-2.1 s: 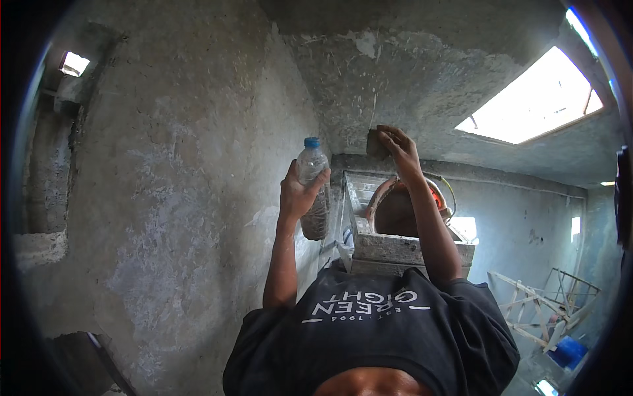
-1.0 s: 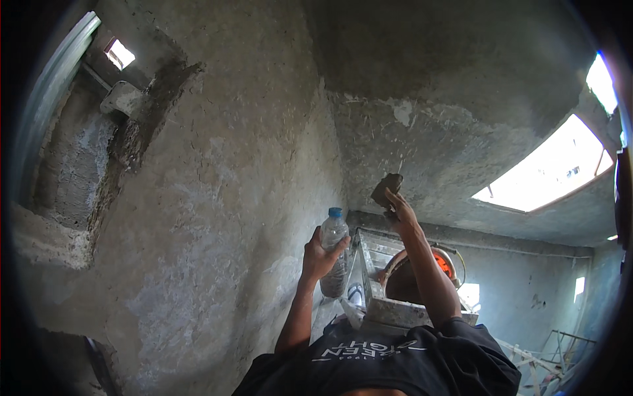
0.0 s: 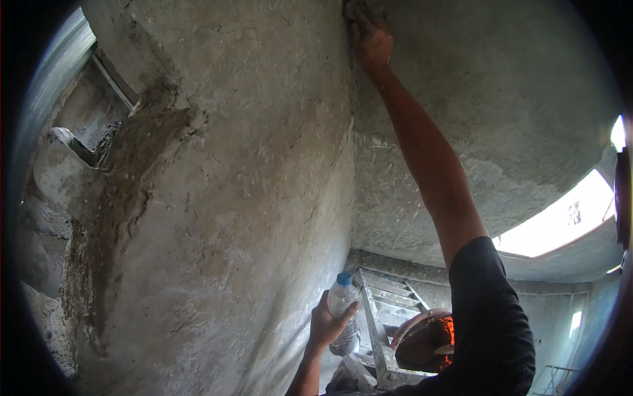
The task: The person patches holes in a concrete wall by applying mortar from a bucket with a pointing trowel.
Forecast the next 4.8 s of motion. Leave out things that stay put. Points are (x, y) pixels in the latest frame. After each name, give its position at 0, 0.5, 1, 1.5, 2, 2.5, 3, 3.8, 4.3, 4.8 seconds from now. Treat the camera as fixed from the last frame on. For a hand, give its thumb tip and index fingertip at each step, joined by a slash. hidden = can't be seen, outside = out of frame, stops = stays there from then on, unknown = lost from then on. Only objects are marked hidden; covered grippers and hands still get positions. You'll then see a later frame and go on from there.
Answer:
mortar-covered smoothing pad: (361, 11) (383, 26) (363, 21) (365, 8) (366, 16) (370, 12) (362, 66) (370, 33) (381, 156) (377, 267)
left hand: (358, 304)/(343, 294) (363, 302)/(348, 293) (360, 302)/(345, 292) (362, 303)/(348, 293) (366, 304)/(352, 293) (363, 302)/(348, 293) (367, 304)/(351, 295) (370, 303)/(356, 292) (366, 295)/(346, 289) (372, 300)/(366, 299)
right hand: (352, 25)/(354, 9) (376, 35)/(381, 26) (358, 36)/(357, 19) (358, 23)/(359, 7) (364, 27)/(368, 20) (363, 26)/(362, 9) (361, 78)/(358, 64) (367, 47)/(365, 33) (380, 161)/(388, 157) (380, 265)/(373, 264)

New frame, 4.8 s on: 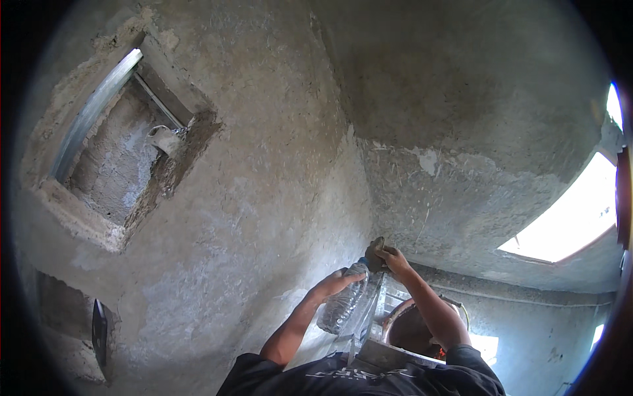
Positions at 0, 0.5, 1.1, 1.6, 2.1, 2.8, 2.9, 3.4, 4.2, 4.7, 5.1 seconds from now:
mortar-covered smoothing pad: (375, 253) (374, 253) (386, 225) (425, 176) (476, 260) (431, 204) (411, 152) (343, 13) (335, 21) (351, 26) (351, 49)
left hand: (363, 277)/(361, 278) (360, 277)/(360, 276) (346, 278)/(342, 268) (339, 283)/(335, 272) (331, 287)/(326, 277) (345, 284)/(341, 275) (342, 284)/(337, 275) (345, 285)/(340, 277) (349, 288)/(343, 282) stops
right hand: (377, 250)/(372, 251) (373, 255)/(371, 251) (381, 239)/(383, 232) (424, 176)/(425, 171) (465, 256)/(470, 257) (437, 204)/(432, 200) (408, 157)/(405, 150) (339, 18)/(345, 8) (341, 31)/(345, 14) (354, 39)/(345, 19) (353, 57)/(346, 41)

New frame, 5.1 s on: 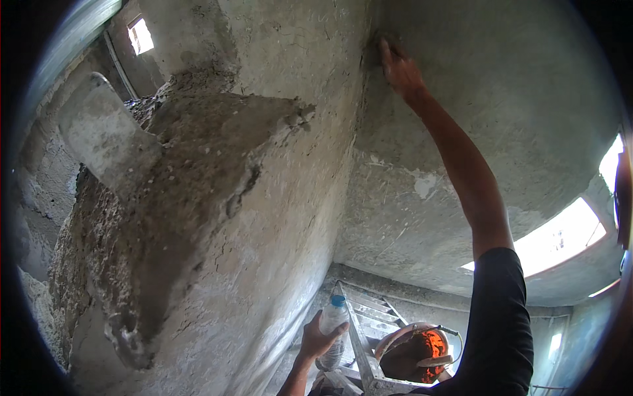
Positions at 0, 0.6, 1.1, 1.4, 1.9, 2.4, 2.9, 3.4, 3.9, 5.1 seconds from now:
mortar-covered smoothing pad: (386, 47) (374, 90) (393, 9) (386, 96) (393, 53) (394, 34) (389, 82) (376, 88) (367, 117) (368, 96)
right hand: (384, 56)/(382, 36) (383, 90)/(380, 69) (390, 15)/outside (397, 98)/(381, 84) (394, 67)/(380, 48) (393, 46)/(388, 24) (388, 101)/(380, 82) (381, 96)/(375, 82) (374, 115)/(371, 99) (375, 99)/(371, 83)

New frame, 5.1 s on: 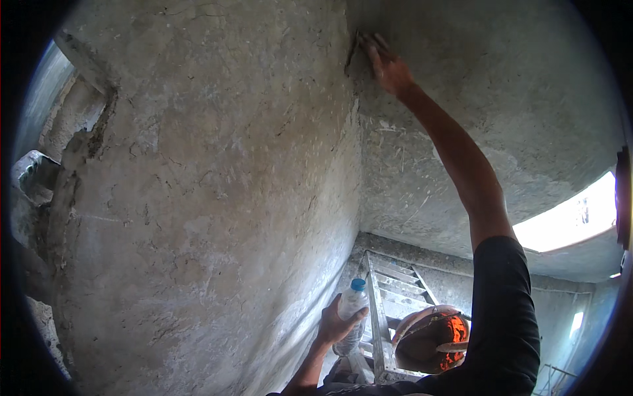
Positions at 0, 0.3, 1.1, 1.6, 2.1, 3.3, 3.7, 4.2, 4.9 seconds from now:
clear plastic water bottle with blue cap: (351, 317) (351, 318) (354, 315) (352, 318) (366, 331) (360, 324) (350, 308) (341, 301) (349, 306)
mortar-covered smoothing pad: (363, 55) (373, 54) (360, 68) (400, 218) (421, 267) (447, 248) (428, 205) (381, 51) (373, 69)
left hand: (367, 310)/(355, 298) (366, 311)/(355, 299) (369, 309)/(357, 298) (370, 309)/(359, 293) (397, 314)/(385, 304) (376, 321)/(367, 296) (366, 306)/(353, 288) (355, 299)/(343, 286) (364, 304)/(352, 291)
right hand: (372, 58)/(363, 41) (376, 56)/(370, 33) (370, 73)/(362, 52) (403, 219)/(395, 209) (412, 273)/(411, 266) (445, 243)/(445, 241) (421, 201)/(420, 194) (374, 52)/(375, 36) (373, 71)/(371, 52)

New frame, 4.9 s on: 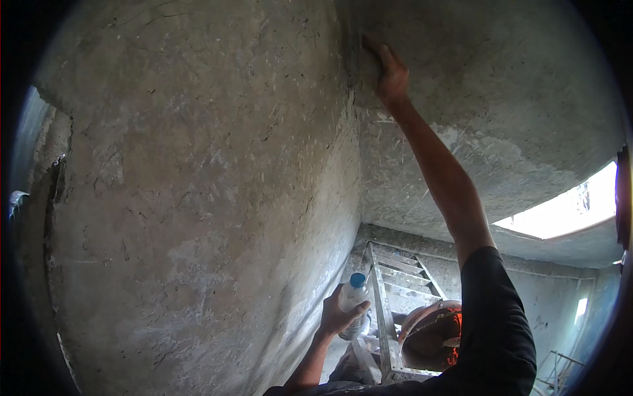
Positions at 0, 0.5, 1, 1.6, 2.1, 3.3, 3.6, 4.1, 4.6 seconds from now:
mortar-covered smoothing pad: (369, 57) (361, 48) (357, 59) (359, 77) (358, 46) (363, 69) (356, 86) (357, 70) (363, 50)
left hand: (369, 304)/(356, 290) (365, 305)/(353, 292) (369, 303)/(356, 289) (373, 296)/(360, 281) (374, 298)/(362, 284) stops
right hand: (369, 60)/(366, 40) (372, 52)/(353, 32) (371, 61)/(353, 35) (370, 74)/(356, 54) (364, 49)/(351, 23) (359, 73)/(355, 46) (360, 91)/(354, 66) (363, 73)/(354, 49) (370, 58)/(360, 30)

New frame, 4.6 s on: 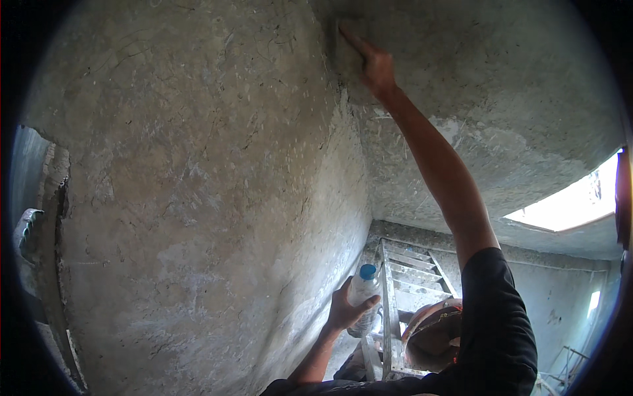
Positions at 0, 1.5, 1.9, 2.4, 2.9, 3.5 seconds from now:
clear plastic water bottle with blue cap: (362, 300) (363, 301) (365, 301) (366, 303) (365, 299) (374, 310)
mortar-covered smoothing pad: (350, 48) (374, 76) (364, 82) (348, 61) (347, 58) (429, 252)
left hand: (378, 297)/(367, 283) (379, 298)/(368, 281) (380, 299)/(369, 281) (380, 300)/(369, 282) (381, 297)/(370, 280) (395, 305)/(384, 286)
right hand: (358, 55)/(344, 28) (386, 76)/(367, 61) (380, 90)/(366, 80) (364, 70)/(342, 45) (361, 71)/(345, 45) (427, 248)/(425, 242)

